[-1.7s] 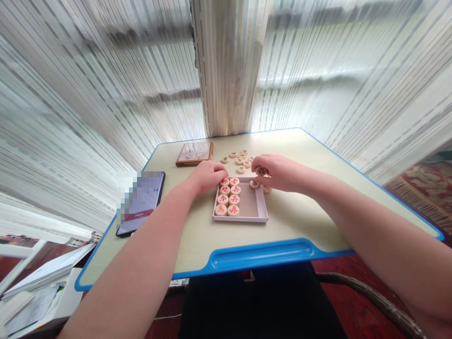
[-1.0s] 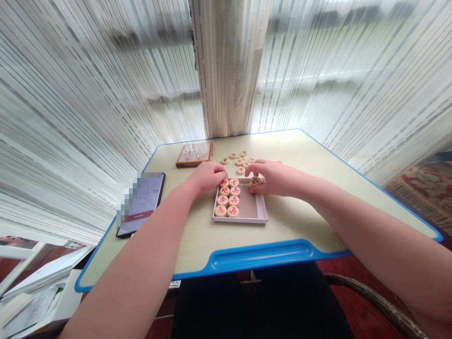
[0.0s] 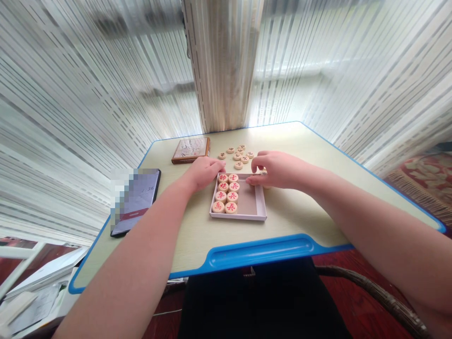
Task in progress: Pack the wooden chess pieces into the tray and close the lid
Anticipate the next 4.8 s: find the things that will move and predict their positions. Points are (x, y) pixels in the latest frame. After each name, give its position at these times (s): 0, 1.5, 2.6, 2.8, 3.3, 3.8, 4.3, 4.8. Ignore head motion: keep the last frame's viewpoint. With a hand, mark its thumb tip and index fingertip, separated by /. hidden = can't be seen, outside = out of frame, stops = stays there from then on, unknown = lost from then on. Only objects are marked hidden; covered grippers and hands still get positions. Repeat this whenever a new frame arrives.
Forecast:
round wooden chess piece with dark character: (222, 156) (222, 156) (222, 156) (220, 157) (215, 160) (211, 163) (224, 149) (240, 156)
left hand: (225, 162)/(224, 175) (224, 159)/(221, 175) (217, 155)/(216, 168) (223, 153)/(226, 157) (217, 160)/(219, 162) (216, 163)/(214, 160) (223, 155)/(228, 129) (240, 163)/(252, 139)
right hand: (247, 179)/(254, 174) (272, 168)/(267, 165) (267, 171)/(259, 163) (267, 171)/(257, 163) (260, 165)/(255, 160) (260, 162)/(254, 160) (248, 158)/(243, 156) (243, 158)/(241, 160)

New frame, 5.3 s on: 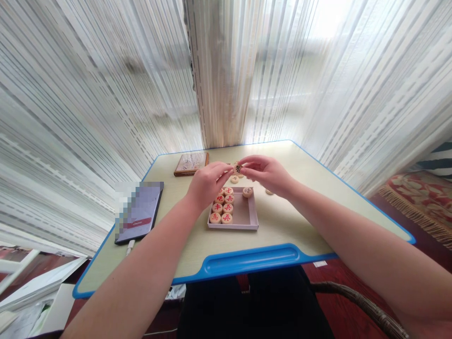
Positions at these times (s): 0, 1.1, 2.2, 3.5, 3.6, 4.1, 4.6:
round wooden chess piece with dark character: (238, 169) (239, 205) (243, 202) stops
left hand: (233, 172)/(234, 171) (218, 168)/(218, 176) (222, 172)/(220, 180) (224, 174)/(218, 185) stops
right hand: (239, 172)/(238, 166) (243, 210)/(245, 203) (248, 207)/(243, 204) (245, 195)/(242, 194) (246, 184)/(244, 185) (248, 187)/(246, 185) (253, 228)/(234, 180)

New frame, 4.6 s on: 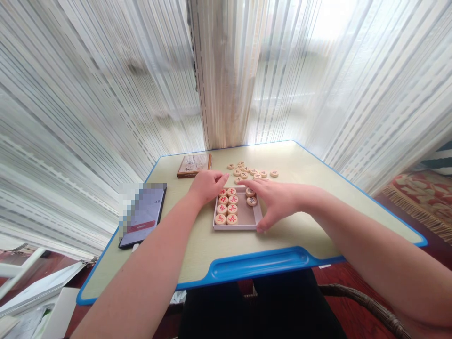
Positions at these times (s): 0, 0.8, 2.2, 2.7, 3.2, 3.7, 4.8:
right hand: (259, 230)/(238, 180) (260, 174)/(266, 165) (266, 174)/(260, 171) (266, 173)/(259, 170) (256, 169)/(255, 169) (259, 163)/(260, 166) (278, 171)/(266, 164)

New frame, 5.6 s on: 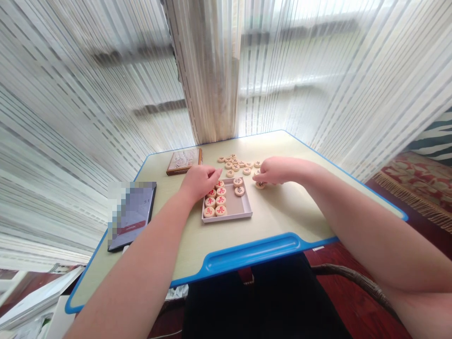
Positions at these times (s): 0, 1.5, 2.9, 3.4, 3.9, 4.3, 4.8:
round wooden chess piece with dark character: (260, 184) (253, 178) (241, 187) stops
right hand: (255, 180)/(270, 185) (254, 184)/(249, 178) (240, 193)/(237, 189) (237, 191)/(238, 188) (237, 165)/(234, 150) (232, 170)/(230, 154) (233, 169)/(232, 156)

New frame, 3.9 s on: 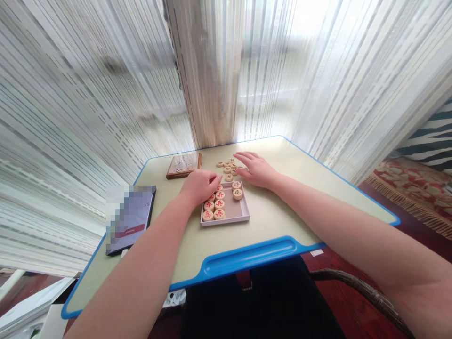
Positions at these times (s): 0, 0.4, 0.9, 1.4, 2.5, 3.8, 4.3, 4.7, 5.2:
right hand: (236, 169)/(232, 154) (230, 173)/(228, 158) (232, 173)/(231, 160) (231, 175)/(230, 165) (227, 169)/(229, 165) (236, 202)/(233, 204) (236, 202)/(233, 202) (238, 204)/(237, 204) (235, 204)/(230, 202)

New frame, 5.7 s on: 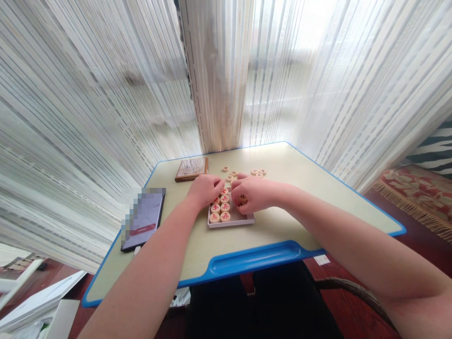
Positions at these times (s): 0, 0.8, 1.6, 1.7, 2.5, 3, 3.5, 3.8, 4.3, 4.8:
right hand: (242, 208)/(242, 208) (240, 200)/(238, 205) (238, 203)/(238, 206) (228, 190)/(233, 197) (243, 202)/(242, 208) (242, 203)/(242, 210) (241, 174)/(232, 172) (250, 171)/(251, 171) (247, 176)/(244, 174) (244, 174)/(243, 174)

